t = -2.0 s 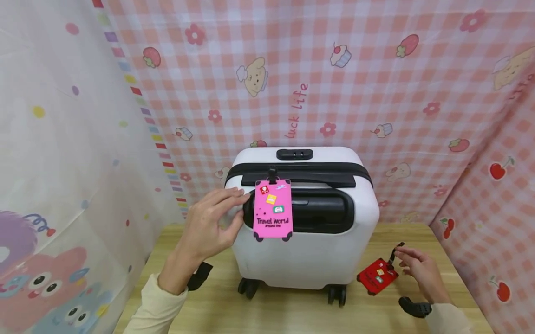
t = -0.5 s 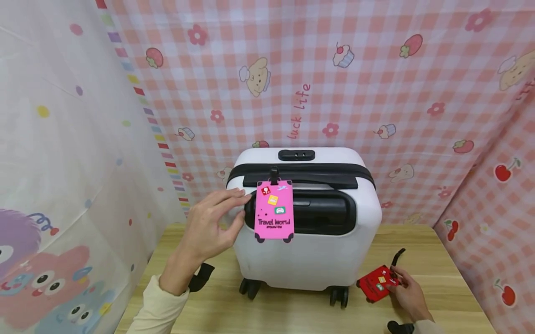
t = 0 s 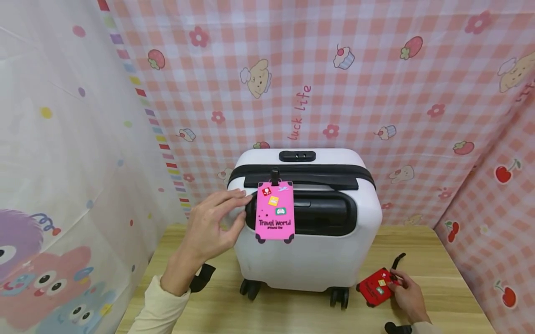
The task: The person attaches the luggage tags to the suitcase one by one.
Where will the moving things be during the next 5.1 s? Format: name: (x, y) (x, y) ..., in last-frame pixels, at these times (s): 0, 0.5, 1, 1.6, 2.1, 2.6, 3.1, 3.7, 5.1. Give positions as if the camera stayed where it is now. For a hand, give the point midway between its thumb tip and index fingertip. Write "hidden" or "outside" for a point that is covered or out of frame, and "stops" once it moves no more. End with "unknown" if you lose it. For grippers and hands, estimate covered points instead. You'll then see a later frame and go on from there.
red luggage tag: (376, 288) (377, 290) (378, 286) (381, 271) (386, 249) (392, 233) (403, 221) (412, 214) (365, 238)
right hand: (383, 270) (384, 269) (382, 264) (385, 248) (389, 226) (395, 209) (406, 194) (415, 182) (361, 200)

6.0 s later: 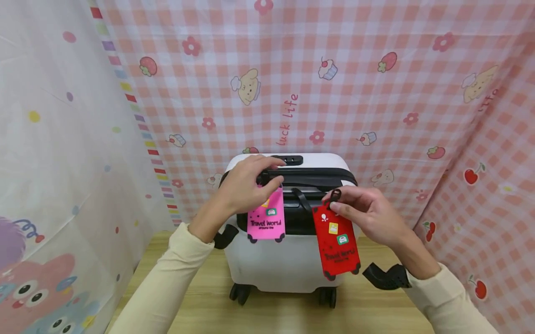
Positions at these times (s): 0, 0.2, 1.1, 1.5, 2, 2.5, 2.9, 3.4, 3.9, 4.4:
red luggage tag: (336, 239) (332, 234) (317, 215) (319, 219) (317, 220) (316, 222) (313, 223) stops
left hand: (282, 172) (288, 174) (294, 181) (295, 181) (292, 178) (293, 174) (291, 172) (289, 170) (286, 162) (291, 172)
right hand: (325, 202) (320, 198) (305, 182) (305, 185) (305, 187) (305, 188) (304, 190) (305, 191) (302, 194) (301, 193)

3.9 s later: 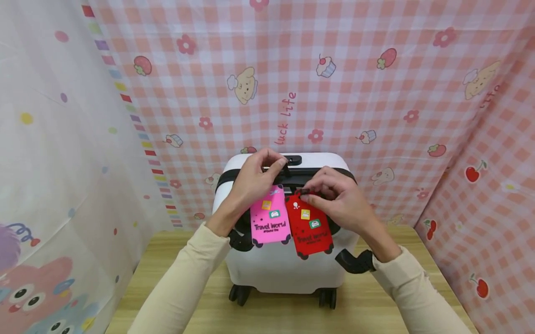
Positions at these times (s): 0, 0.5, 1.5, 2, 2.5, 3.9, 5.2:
left hand: (284, 162) (289, 172) (295, 170) (296, 176) (294, 178) stops
right hand: (301, 194) (299, 193) (298, 188) (304, 187) (306, 186) (305, 184) (298, 187)

